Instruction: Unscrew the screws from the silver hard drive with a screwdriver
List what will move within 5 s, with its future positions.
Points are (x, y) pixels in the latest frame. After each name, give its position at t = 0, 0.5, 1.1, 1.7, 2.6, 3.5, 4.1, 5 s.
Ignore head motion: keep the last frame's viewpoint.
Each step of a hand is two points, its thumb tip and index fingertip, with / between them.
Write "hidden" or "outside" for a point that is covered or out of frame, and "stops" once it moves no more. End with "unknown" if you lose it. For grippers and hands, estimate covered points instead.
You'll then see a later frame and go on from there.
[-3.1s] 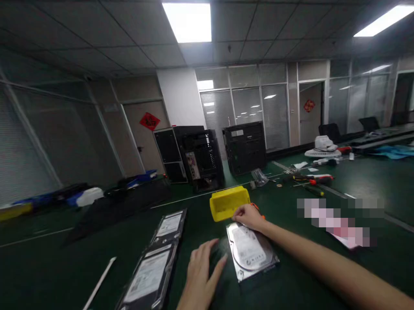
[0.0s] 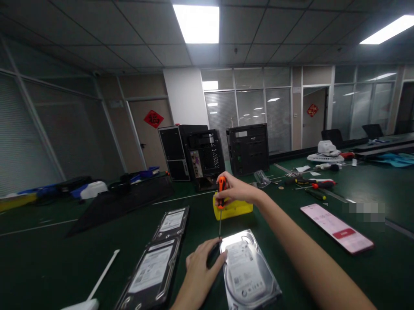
orange and black screwdriver: (221, 201) (220, 205) (218, 210) (218, 210) (220, 209) (216, 211) stops
right hand: (217, 197)/(218, 184) (218, 204)/(218, 189) (216, 209)/(215, 195) (214, 211)/(213, 198) (212, 213)/(212, 198) (215, 211)/(214, 198) (212, 212)/(211, 195) (214, 195)/(210, 196)

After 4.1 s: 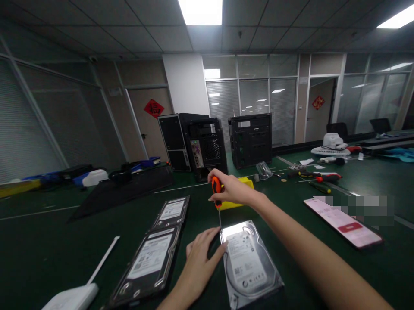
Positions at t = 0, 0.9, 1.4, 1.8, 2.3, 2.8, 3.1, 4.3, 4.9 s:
right hand: (211, 202)/(210, 185) (213, 184)/(209, 186) (212, 184)/(210, 187) (208, 189)/(213, 190) (208, 188)/(212, 191) (207, 188)/(210, 191) (213, 182)/(208, 183) (206, 189)/(212, 188) (209, 186)/(206, 186)

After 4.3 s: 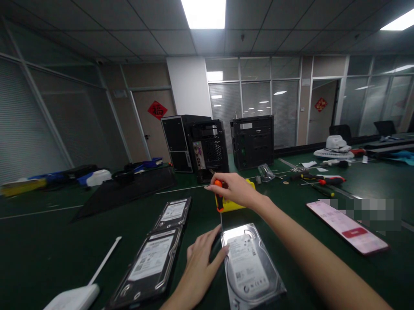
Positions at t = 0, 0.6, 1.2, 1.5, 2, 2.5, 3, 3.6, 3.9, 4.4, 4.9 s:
right hand: (209, 190)/(214, 189) (211, 188)/(208, 188) (209, 192)/(213, 190) (214, 185)/(212, 190) (213, 185)/(215, 189) (215, 184)/(214, 189) (214, 184)/(219, 190) (213, 185)/(221, 192) (214, 184)/(213, 188) (216, 182)/(214, 190) (211, 191)/(215, 190)

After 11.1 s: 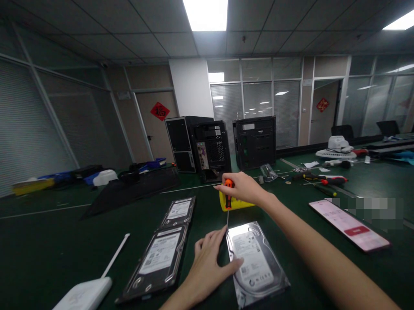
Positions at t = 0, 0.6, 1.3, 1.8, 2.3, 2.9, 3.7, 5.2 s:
orange and black screwdriver: (228, 203) (224, 205) (222, 204) (261, 197) (258, 201) (242, 200) (243, 217) (250, 203)
left hand: (237, 260)/(228, 226) (219, 235)/(223, 221) (223, 245)/(228, 229) (222, 248)/(229, 228) (221, 247)/(227, 228) (223, 248)/(229, 228) stops
right hand: (218, 188)/(227, 189) (214, 189)/(222, 194) (213, 190)/(212, 186) (242, 191)/(242, 192) (245, 202)/(242, 198) (226, 184)/(218, 184) (230, 231)/(228, 229) (234, 200)/(235, 200)

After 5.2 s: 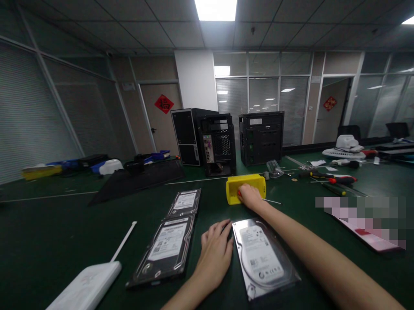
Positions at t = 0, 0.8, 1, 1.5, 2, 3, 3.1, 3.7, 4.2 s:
orange and black screwdriver: (256, 197) (250, 199) (249, 207) (249, 209) (249, 209) (259, 192) (255, 186) (238, 197) (236, 198)
left hand: (231, 239)/(235, 224) (230, 235)/(235, 224) (228, 232)/(234, 225) (231, 230)/(233, 227) (232, 232)/(233, 228) (231, 229)/(235, 225) (231, 229)/(236, 223) (229, 232)/(235, 223) (229, 233)/(235, 222)
right hand: (240, 194)/(241, 194) (237, 206)/(236, 204) (234, 220)/(233, 217) (236, 223)/(233, 221) (236, 224)/(234, 222) (238, 175)/(233, 180) (243, 160)/(234, 160) (229, 177)/(220, 172) (227, 177)/(219, 174)

